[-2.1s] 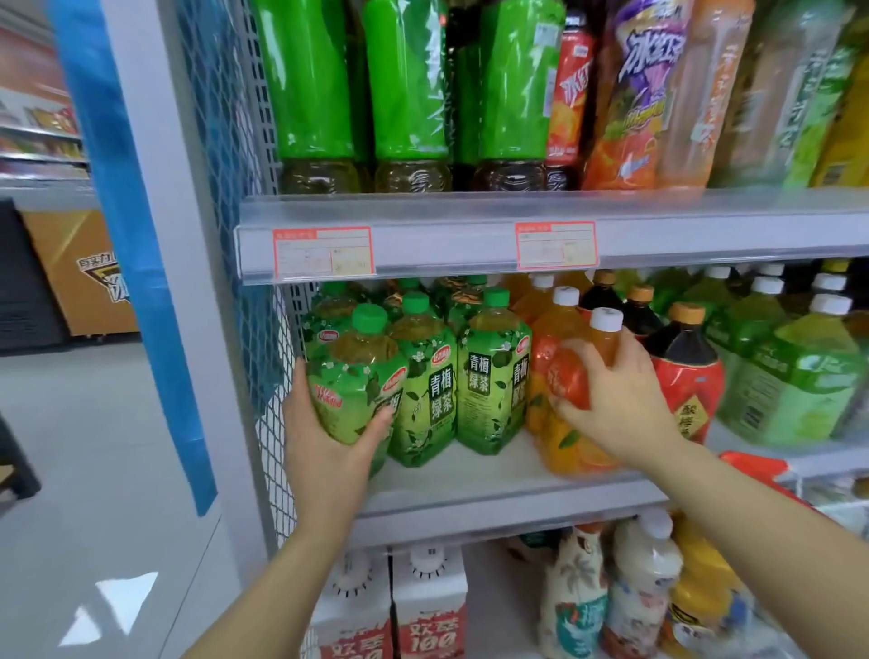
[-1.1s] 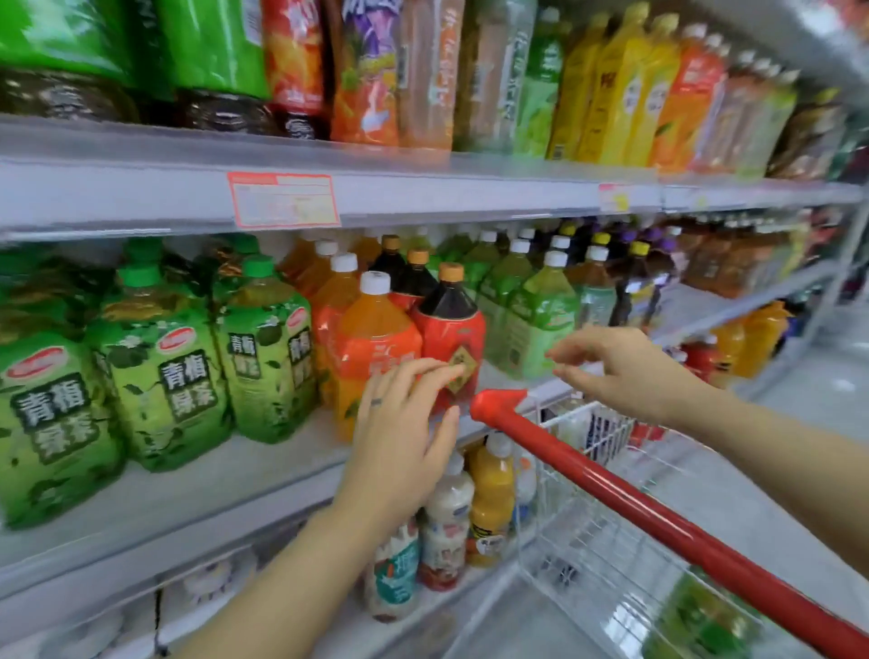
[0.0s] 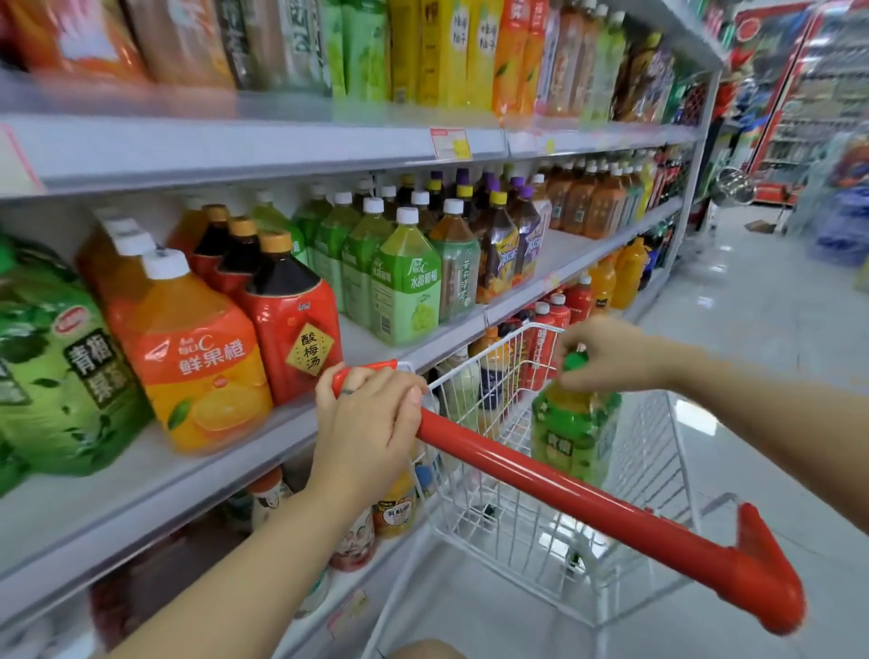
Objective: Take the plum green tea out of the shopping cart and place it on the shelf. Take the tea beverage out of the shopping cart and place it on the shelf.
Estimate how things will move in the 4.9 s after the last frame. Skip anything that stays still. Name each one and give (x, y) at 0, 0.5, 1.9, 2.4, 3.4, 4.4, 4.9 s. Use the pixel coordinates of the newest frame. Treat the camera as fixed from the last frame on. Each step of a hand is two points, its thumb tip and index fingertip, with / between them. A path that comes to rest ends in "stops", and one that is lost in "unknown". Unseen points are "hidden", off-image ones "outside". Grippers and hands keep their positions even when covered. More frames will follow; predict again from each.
plum green tea bottle: (574, 428) (250, 285) outside outside hidden hidden hidden
white wire shopping cart with red handle: (563, 469) (481, 460) (481, 460) (522, 453) outside hidden hidden
left hand: (412, 382)/(430, 394) (342, 353)/(169, 204) outside (414, 414)/(423, 382) (799, 524)/(821, 514) unknown
right hand: (558, 379)/(562, 379) (250, 181)/(259, 185) (196, 377)/(172, 266) (479, 469)/(484, 437) outside unknown

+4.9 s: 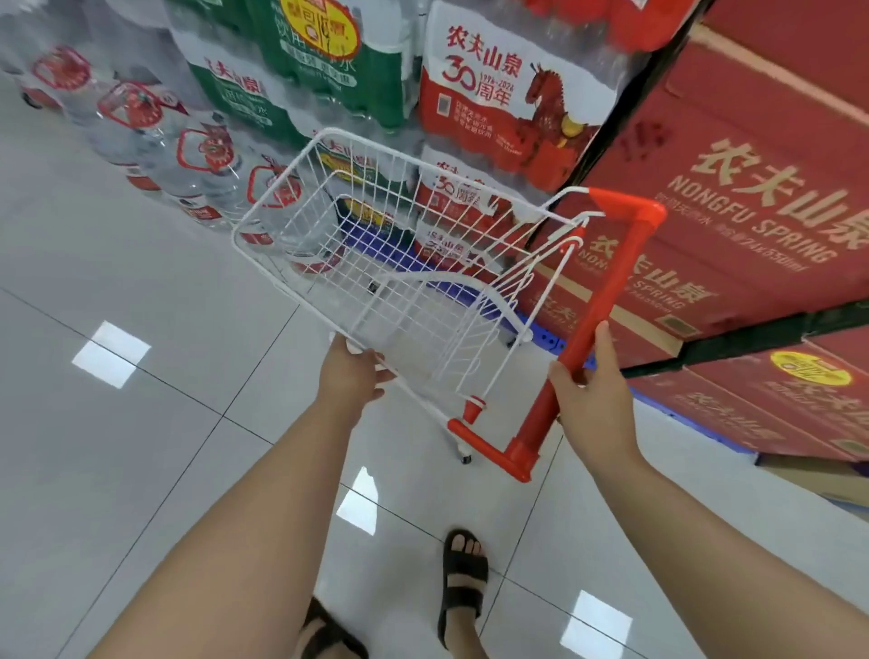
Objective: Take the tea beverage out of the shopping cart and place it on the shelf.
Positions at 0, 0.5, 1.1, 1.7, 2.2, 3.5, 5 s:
white wire shopping cart with red handle: (421, 279) (400, 262) outside hidden hidden hidden hidden
left hand: (368, 354)/(366, 333) (349, 346)/(338, 329) outside outside outside outside outside
right hand: (556, 356)/(606, 317) (525, 339)/(584, 302) outside outside outside outside outside

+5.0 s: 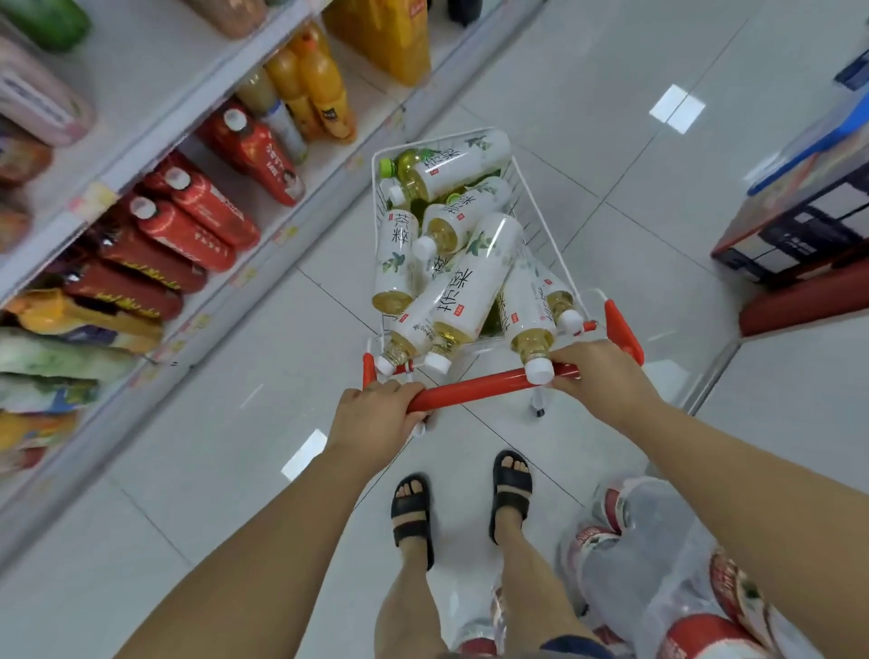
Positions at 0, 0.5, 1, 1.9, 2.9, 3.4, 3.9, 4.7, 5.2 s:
red-handled shopping cart loaded with bottles: (475, 279) (383, 270) (318, 263) (164, 304) (109, 285) stops
white-label tea bottle: (475, 283) (475, 283) (475, 283) (475, 283) (149, 292) (89, 314) (137, 328) (94, 289) hidden
white-label tea bottle: (525, 310) (525, 310) (525, 310) (525, 310) (216, 265) (128, 248) (159, 237) (63, 206) hidden
left hand: (421, 401)/(423, 383) (399, 408)/(396, 374) (336, 393)/(332, 362) (160, 444)/(169, 411) (92, 333)/(96, 335) outside (35, 235)/(46, 241) (68, 274)/outside unknown
right hand: (539, 374)/(541, 372) (493, 320)/(492, 297) (423, 299)/(435, 293) (262, 341)/(275, 329) (199, 276)/(178, 254) (78, 210)/(49, 183) (122, 217)/(120, 175) (47, 227)/(61, 184) unknown

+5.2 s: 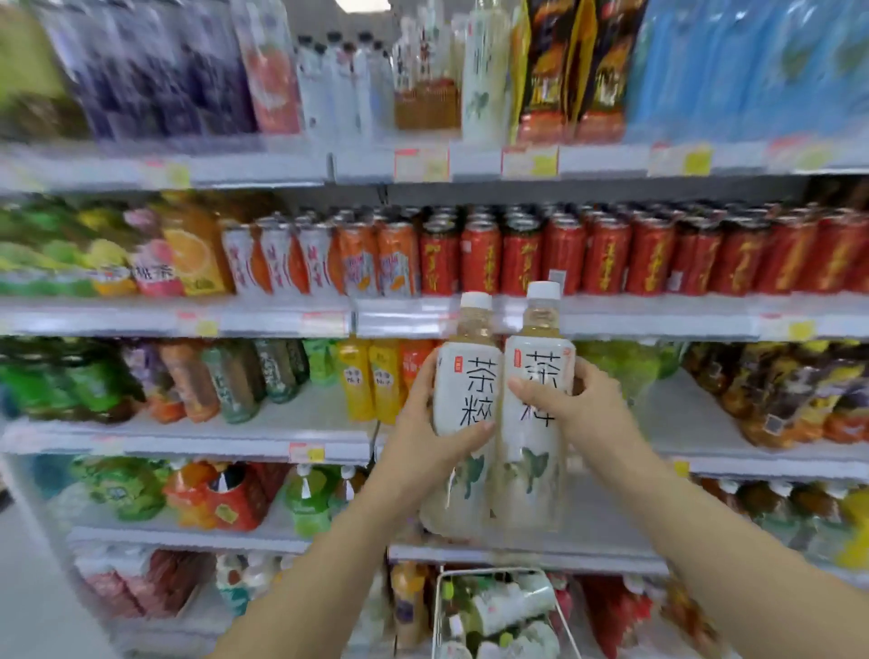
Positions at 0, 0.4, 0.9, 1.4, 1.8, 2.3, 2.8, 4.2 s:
white-label tea bottle: (463, 424) (376, 203) outside (379, 20) (402, 60) (431, 85) (433, 62) (433, 62)
white-label tea bottle: (535, 414) (462, 183) outside (454, 17) (473, 59) (473, 66) (447, 48) (447, 48)
left hand: (495, 422)/(451, 347) (407, 208)/(346, 108) outside (400, 20)/outside (420, 51)/outside (446, 77)/(407, 49) (438, 76)/(441, 26) (498, 644)/outside
right hand: (508, 385)/(525, 361) (422, 144)/(442, 105) outside outside (447, 29)/outside (460, 84)/(489, 51) (475, 178)/(472, 153) outside

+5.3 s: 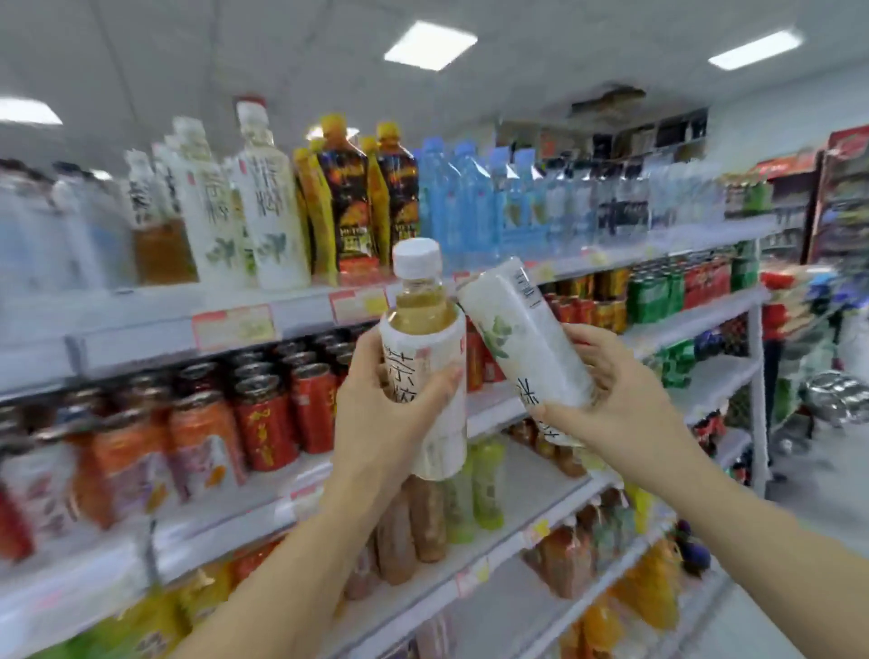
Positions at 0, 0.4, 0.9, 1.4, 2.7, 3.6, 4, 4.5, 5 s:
white-label tea bottle: (424, 370) (185, 93) (77, 182) (36, 186) (70, 198) hidden hidden hidden hidden
white-label tea bottle: (527, 347) (381, 178) (252, 197) (207, 223) (204, 223) hidden hidden hidden hidden
left hand: (458, 368)/(424, 323) (249, 88)/(190, 45) (131, 151)/(79, 142) (117, 202)/(14, 118) (110, 247)/(28, 132) (376, 555)/(389, 543) outside outside outside
right hand: (526, 406)/(557, 326) (421, 215)/(397, 124) (244, 176)/(186, 160) (192, 183)/(129, 169) (154, 209)/(191, 115) (452, 583)/(446, 562) outside outside outside

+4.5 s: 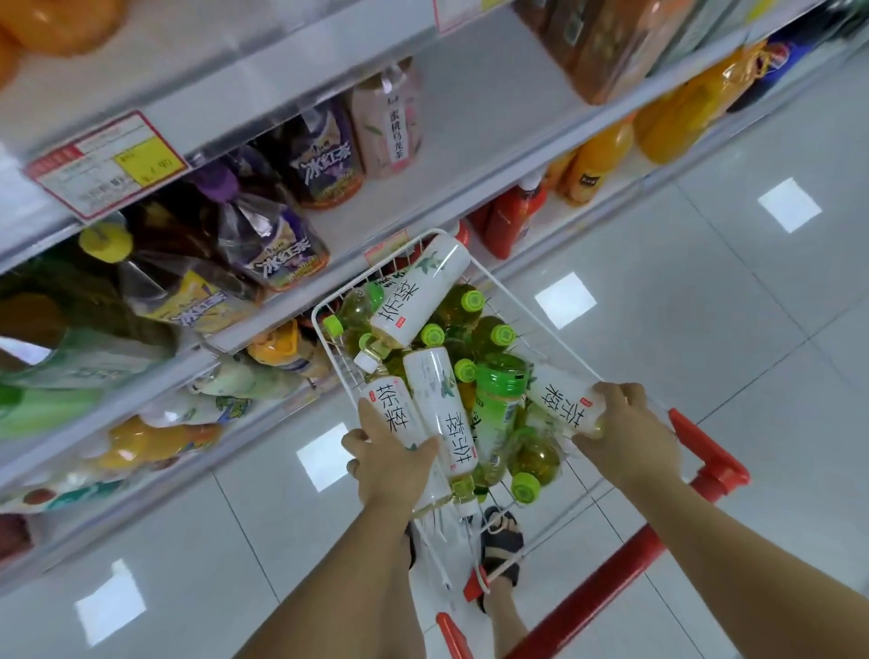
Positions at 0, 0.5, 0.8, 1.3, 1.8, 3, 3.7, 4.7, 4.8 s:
white-label tea bottle: (401, 424) (408, 440) (415, 442) (439, 449) hidden hidden hidden hidden hidden
white-label tea bottle: (563, 399) (557, 370) (567, 376) (640, 357) hidden hidden hidden hidden hidden
left hand: (438, 434)/(366, 396) (420, 434)/(407, 425) (429, 436)/(416, 417) (458, 450)/(428, 410) unknown
right hand: (575, 432)/(595, 382) (562, 337)/(601, 313) (543, 363)/(602, 367) (602, 347)/(689, 326) unknown

